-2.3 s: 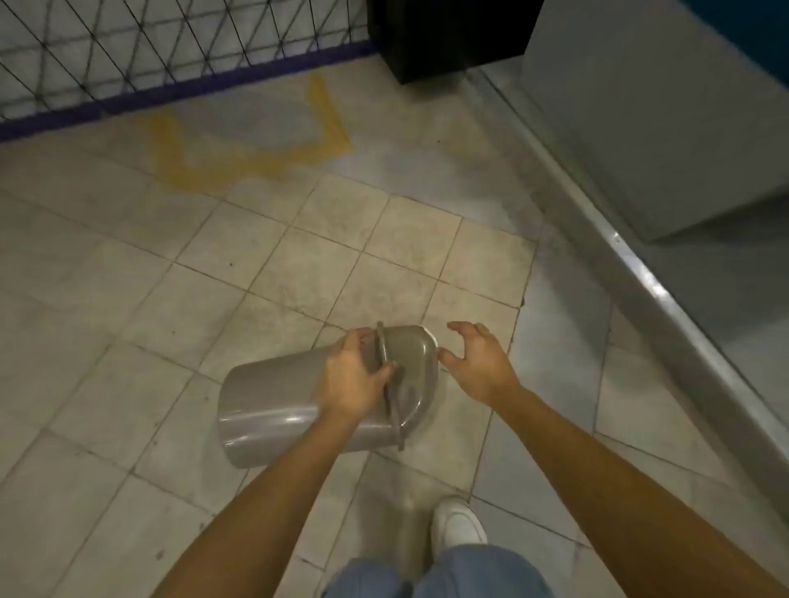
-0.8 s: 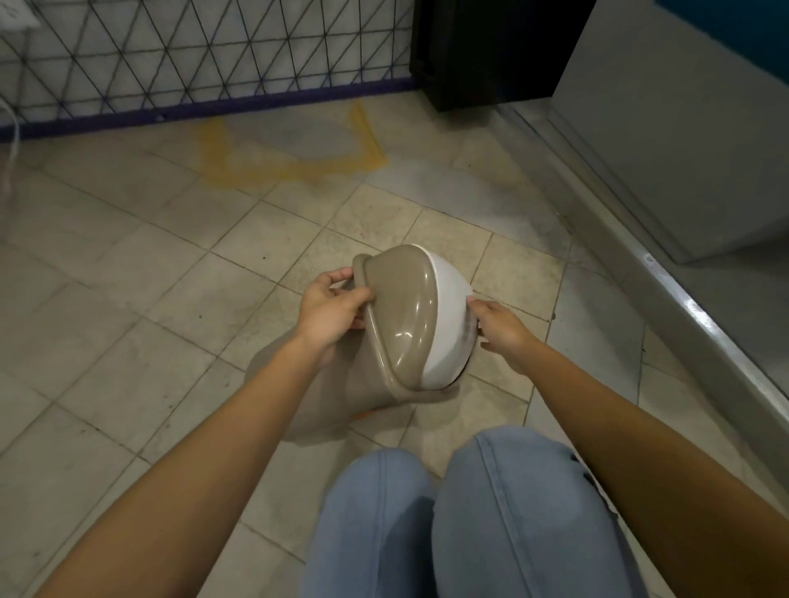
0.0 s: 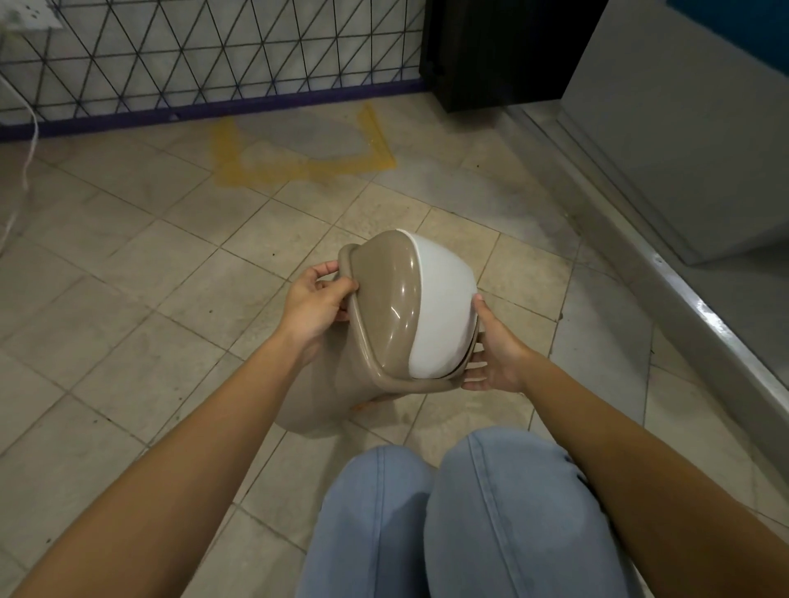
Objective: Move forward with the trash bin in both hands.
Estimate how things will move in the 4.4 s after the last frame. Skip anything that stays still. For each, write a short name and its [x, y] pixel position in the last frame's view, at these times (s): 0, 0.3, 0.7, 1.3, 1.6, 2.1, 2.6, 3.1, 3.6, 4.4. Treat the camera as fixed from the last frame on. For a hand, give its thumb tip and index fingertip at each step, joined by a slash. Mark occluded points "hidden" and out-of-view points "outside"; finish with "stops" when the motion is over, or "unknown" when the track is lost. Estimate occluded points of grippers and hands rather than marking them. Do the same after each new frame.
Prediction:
beige trash bin with white swing lid: [382, 330] [388, 321] [401, 309] [389, 312] [389, 314] [386, 304] [376, 296] [372, 292] [366, 266] [369, 215]
left hand: [355, 280]/[343, 264] [345, 276]/[340, 259] [331, 287]/[342, 271] [315, 299]/[314, 279] [316, 316]/[318, 281] [361, 339]/[311, 274] [375, 357]/[302, 268] [373, 350]/[298, 269] [358, 316]/[296, 241] [360, 257]/[303, 196]
right hand: [473, 293]/[459, 336] [476, 278]/[464, 316] [476, 262]/[467, 293] [452, 276]/[457, 304] [424, 348]/[463, 269] [417, 357]/[455, 256] [411, 349]/[444, 248] [408, 344]/[438, 241] [396, 311]/[433, 216] [389, 252]/[422, 167]

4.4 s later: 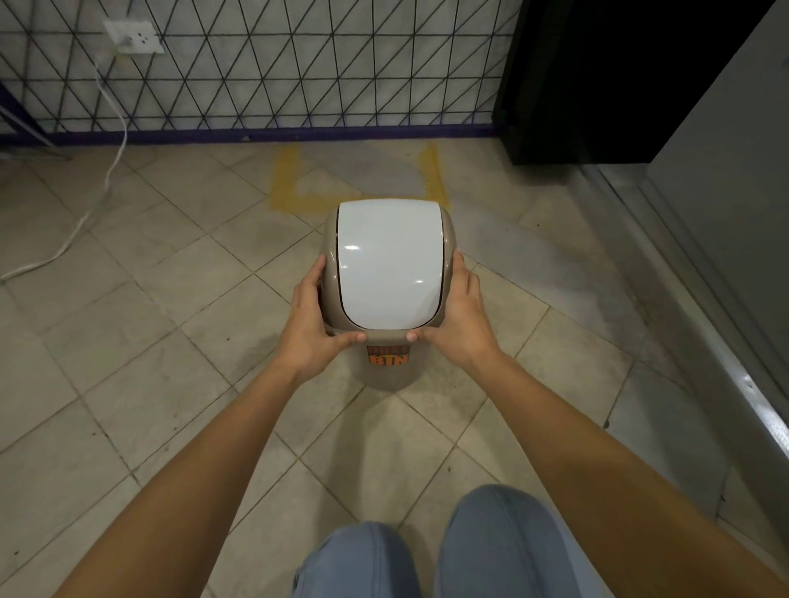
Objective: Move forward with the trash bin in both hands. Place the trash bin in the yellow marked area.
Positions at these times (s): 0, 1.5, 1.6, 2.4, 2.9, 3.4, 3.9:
beige trash bin with white swing lid: [388, 290] [373, 206] [374, 203] [357, 174] [342, 153] [344, 136] [348, 116]
left hand: [369, 336]/[321, 258] [358, 232]/[318, 195] [358, 228]/[317, 192] [343, 200]/[307, 177] [328, 177]/[295, 158] [329, 158]/[298, 138] [336, 136]/[309, 118]
right hand: [404, 335]/[458, 245] [390, 242]/[433, 172] [390, 237]/[432, 170] [373, 205]/[412, 145] [357, 185]/[394, 128] [358, 165]/[390, 111] [361, 142]/[393, 94]

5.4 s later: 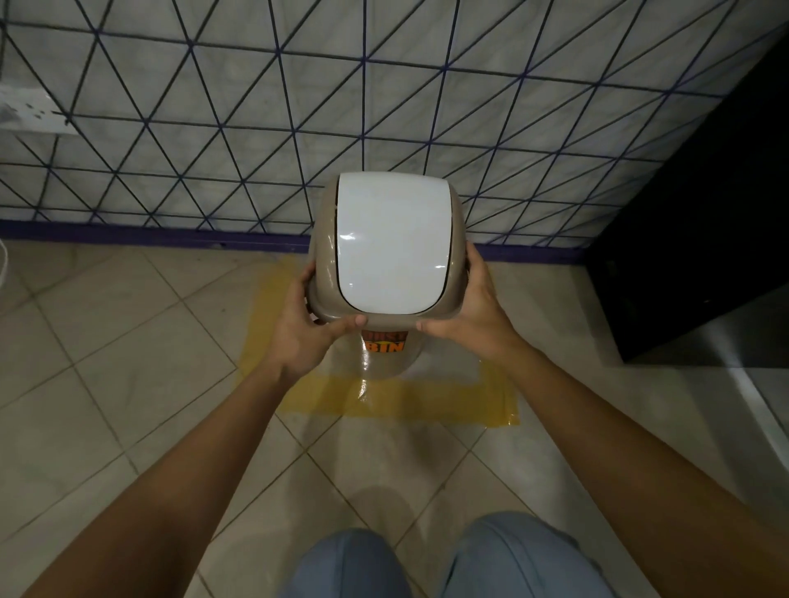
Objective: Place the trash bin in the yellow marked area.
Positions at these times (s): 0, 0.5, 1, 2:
beige trash bin with white swing lid: [388, 271] [396, 231] [394, 209] [390, 210]
left hand: [366, 320]/[323, 259] [372, 274]/[327, 223] [373, 245]/[331, 200] [361, 246]/[328, 198]
right hand: [410, 325]/[465, 238] [416, 281]/[465, 203] [413, 252]/[453, 181] [417, 255]/[445, 192]

